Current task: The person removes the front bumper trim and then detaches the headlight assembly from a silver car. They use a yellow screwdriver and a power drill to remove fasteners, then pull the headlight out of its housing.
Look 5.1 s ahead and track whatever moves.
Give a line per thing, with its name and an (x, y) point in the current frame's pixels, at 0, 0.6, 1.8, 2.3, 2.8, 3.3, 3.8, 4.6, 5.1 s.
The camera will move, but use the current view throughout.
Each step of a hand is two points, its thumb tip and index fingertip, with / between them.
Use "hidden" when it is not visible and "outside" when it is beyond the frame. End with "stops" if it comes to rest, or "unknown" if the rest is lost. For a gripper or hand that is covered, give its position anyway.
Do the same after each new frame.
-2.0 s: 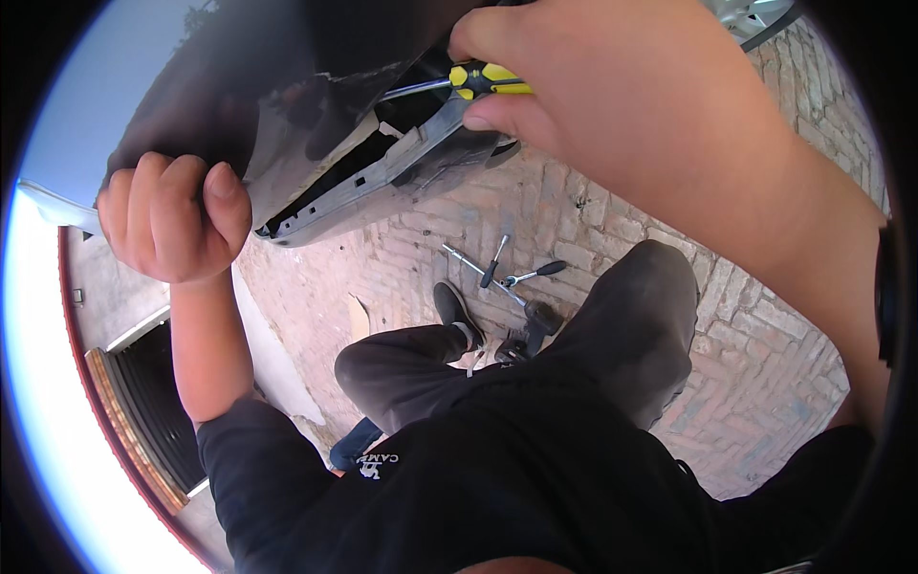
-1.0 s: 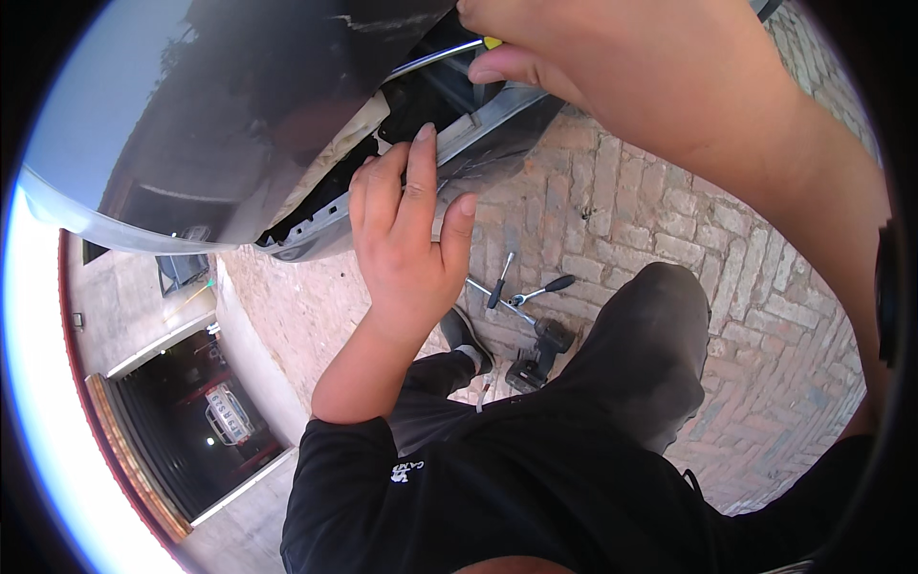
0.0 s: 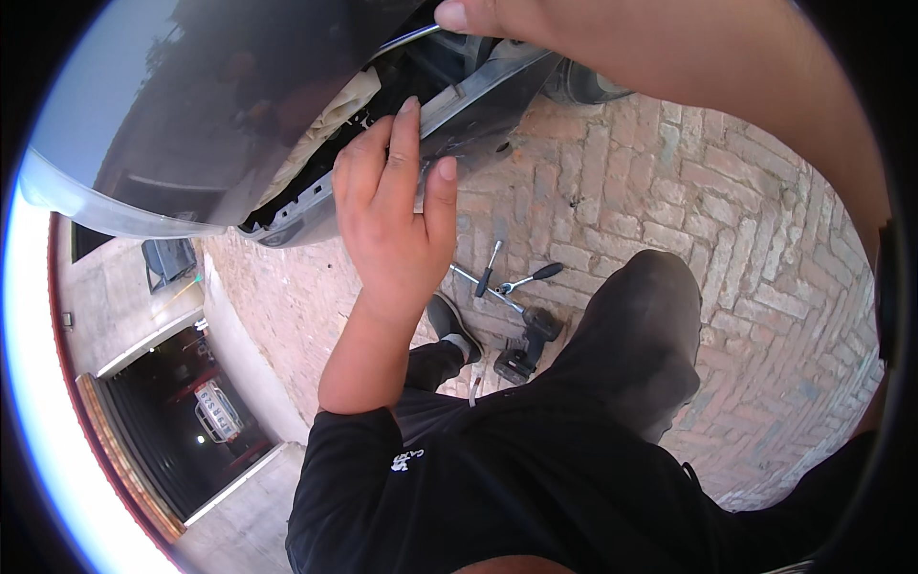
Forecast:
yellow and black screwdriver: (433, 29) (511, 24) (334, 331) (286, 254) (264, 262) (248, 251) (233, 244) (267, 221) (256, 209)
dark gray front bumper: (456, 132) (336, 206) (357, 180) (357, 180) (357, 180) (357, 180) (357, 180) (407, 162) (375, 194)
left hand: (452, 159)/(413, 105) (458, 167)/(400, 101) (340, 349)/(349, 306) (315, 316)/(318, 295) (289, 313)/(284, 288) (274, 294)/(270, 274) (268, 259)/(252, 244) (278, 249)/(262, 235) (260, 233)/(248, 221)
right hand: (481, 14)/(576, 45) (523, 52)/outside (314, 344)/(358, 327) (272, 267)/(304, 250) (259, 263)/(290, 260) (244, 248)/(267, 246) (278, 257)/(303, 265) (338, 217)/(310, 187) (327, 249)/(306, 231)

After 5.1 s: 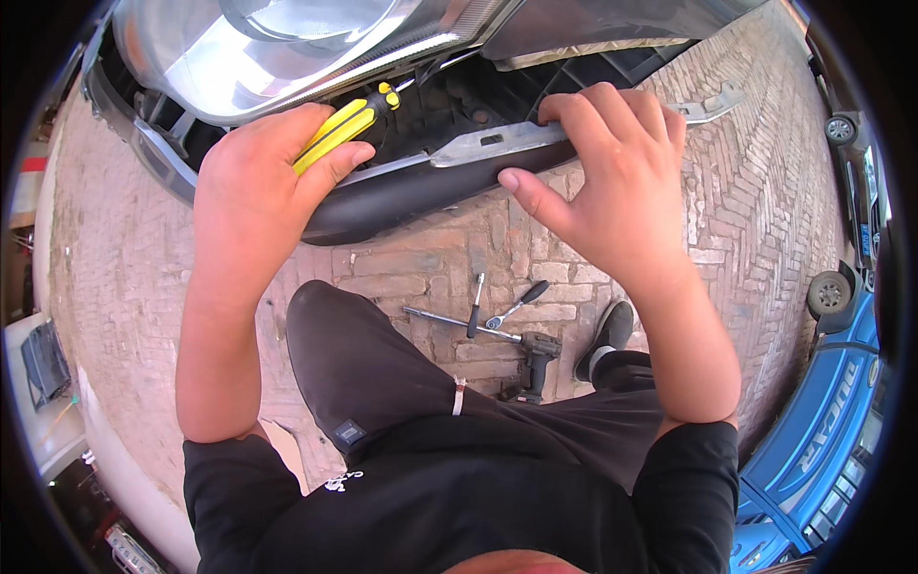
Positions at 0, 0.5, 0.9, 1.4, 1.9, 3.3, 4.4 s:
yellow and black screwdriver: (383, 99) (376, 104) (385, 111) (376, 110) (369, 107) (316, 109) (315, 109)
dark gray front bumper: (423, 187) (406, 183) (403, 177) (393, 179) (384, 178) (327, 186) (332, 176)
left hand: (366, 146)/(321, 134) (364, 131)/(341, 134) (383, 139)/(338, 137) (381, 126)/(326, 148) (370, 130)/(331, 124) (318, 124)/(303, 107) (328, 120)/(307, 99)
right hand: (521, 176)/(551, 124) (515, 170)/(548, 118) (512, 164)/(549, 115) (508, 164)/(548, 116) (506, 161)/(545, 113) (491, 145)/(530, 104) (487, 140)/(530, 104)

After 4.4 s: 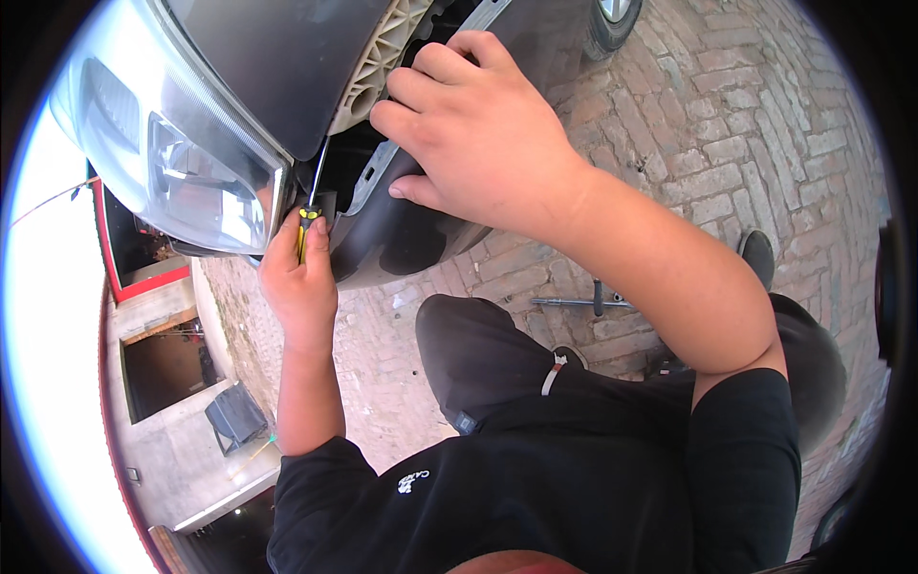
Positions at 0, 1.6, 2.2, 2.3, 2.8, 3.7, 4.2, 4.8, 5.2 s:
yellow and black screwdriver: (308, 215) (323, 204) (325, 194) (324, 193) (325, 202) (323, 193) hidden hidden hidden
dark gray front bumper: (380, 230) (371, 238) (370, 240) (371, 241) (376, 238) (385, 215) (446, 124) (378, 245) (385, 236)
left hand: (316, 220)/(303, 209) (324, 206)/(319, 207) (321, 197)/(328, 218) (321, 197)/(328, 218) (324, 204)/(333, 204) (329, 196)/(323, 194) (351, 240)/(338, 226) (363, 239)/(352, 227) (354, 243)/(347, 234)
right hand: (411, 174)/(409, 127) (407, 179)/(406, 124) (407, 182)/(406, 127) (407, 183)/(406, 128) (413, 175)/(399, 125) (430, 162)/(410, 108) (452, 146)/(429, 77) (459, 135)/(441, 65) (453, 138)/(437, 69)

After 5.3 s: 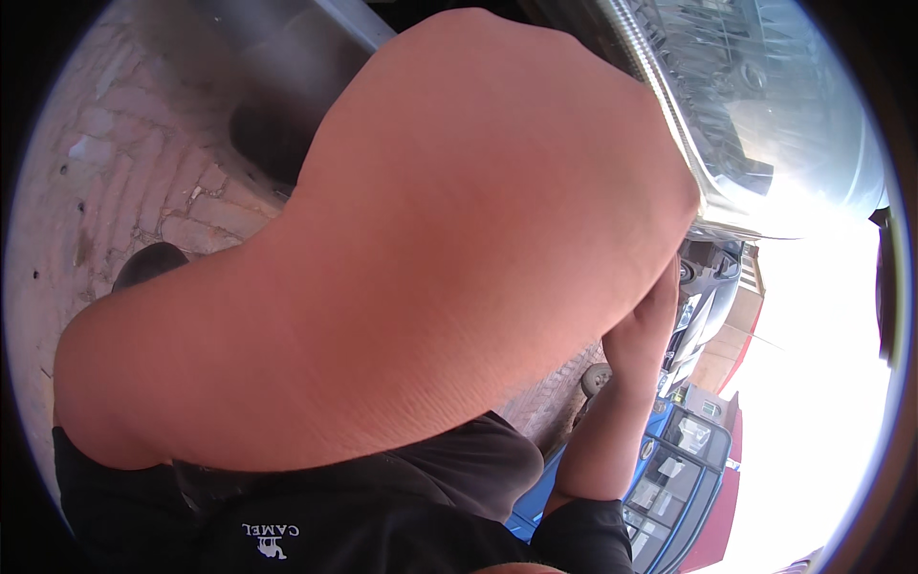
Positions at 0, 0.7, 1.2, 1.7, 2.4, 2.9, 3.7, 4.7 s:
yellow and black screwdriver: hidden hidden (612, 198) (604, 202) (598, 167) (612, 171) (604, 171) (539, 163)
dark gray front bumper: (273, 93) (205, 96) (201, 121) (479, 304) (475, 306) (600, 308) (537, 309) (456, 285)
left hand: (545, 237)/(533, 196) (521, 209)/(515, 186) (539, 221)/(502, 183) (507, 219)/(516, 152) (486, 182)/(519, 136) (474, 204)/(536, 142) (552, 210)/(539, 155) (557, 207)/(486, 201)
right hand: (599, 257)/(630, 231) (568, 290)/(611, 268) (530, 321)/(604, 308) (498, 340)/(593, 325) (507, 335)/(594, 319) (512, 354)/(598, 329) (517, 337)/(599, 323) (498, 308)/(585, 296)

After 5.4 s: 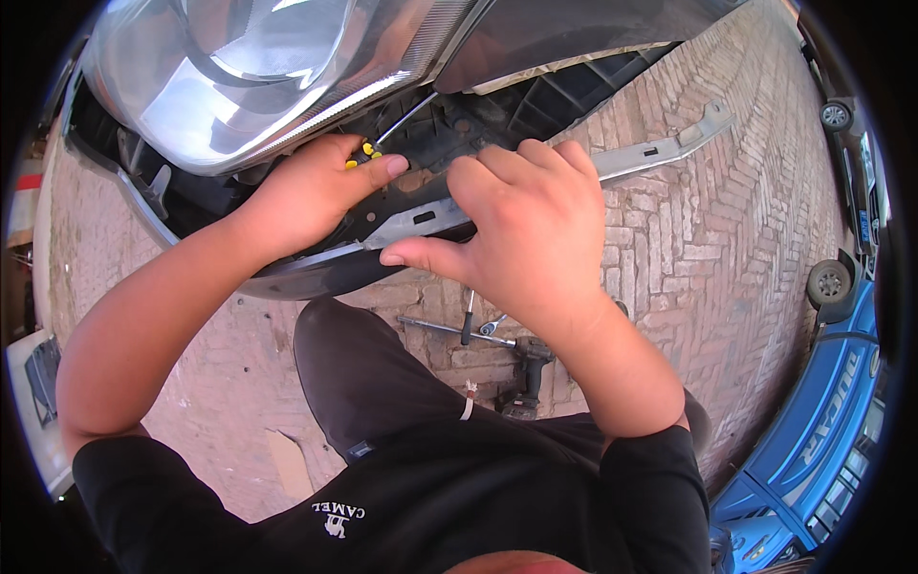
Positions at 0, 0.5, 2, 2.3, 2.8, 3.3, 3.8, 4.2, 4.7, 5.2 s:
yellow and black screwdriver: (369, 151) (365, 140) (322, 204) (323, 227) (337, 283) (500, 357) (489, 353) (555, 332) (736, 143) (715, 96)
dark gray front bumper: (344, 270) (322, 266) (447, 253) (562, 241) (474, 198) (474, 177) (455, 173) (430, 194) stops
left hand: (404, 165)/(369, 184) (403, 153)/(372, 170) (303, 233)/(307, 194) (287, 258)/(293, 207) (334, 290)/(318, 256) (489, 377)/(481, 346) (485, 375)/(474, 338) (552, 360)/(538, 323) (489, 186)/(463, 148) (635, 159)/(606, 115)
right hand: (403, 261)/(482, 211) (409, 257)/(472, 206) (433, 247)/(513, 187) (437, 247)/(537, 189) (457, 224)/(535, 145) (521, 201)/(569, 109) (550, 178)/(581, 120) (557, 352)/(560, 269) (749, 115)/(723, 125) (713, 88)/(701, 107)

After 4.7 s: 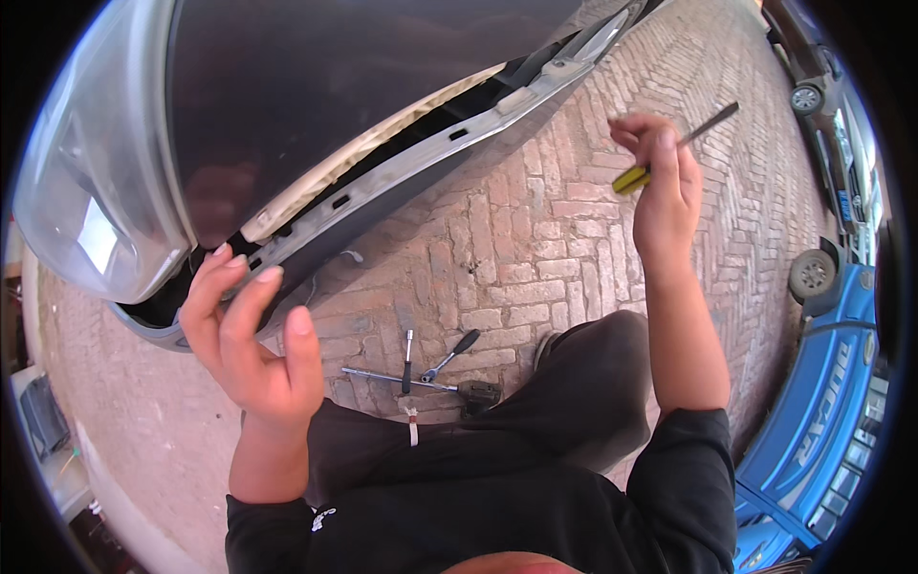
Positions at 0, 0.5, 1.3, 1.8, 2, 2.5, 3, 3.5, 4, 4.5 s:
yellow and black screwdriver: (648, 169) (615, 112) (569, 89) (565, 66) (554, 62) (546, 48) (547, 62) (551, 69) (534, 77) (533, 76)
dark gray front bumper: (344, 244) (344, 244) (321, 261) (318, 284) (317, 301) (309, 299) (311, 286) (298, 299) (314, 361) (314, 380)
left hand: (296, 305)/(265, 275) (454, 244)/(400, 203) (544, 216)/(434, 76) (521, 222)/(426, 89) (530, 225)/(424, 87) (511, 225)/(420, 94) (498, 211)/(433, 151) (492, 217)/(397, 179) (476, 267)/(401, 226) (473, 266)/(401, 227)
right hand: (664, 128)/(630, 148) (604, 104)/(593, 133) (579, 108)/(579, 76) (575, 80)/(576, 70) (561, 78)/(568, 72) (557, 80)/(565, 78) (561, 75)/(560, 87) (565, 89)/(569, 83) (561, 94)/(553, 94) (546, 92)/(549, 92)

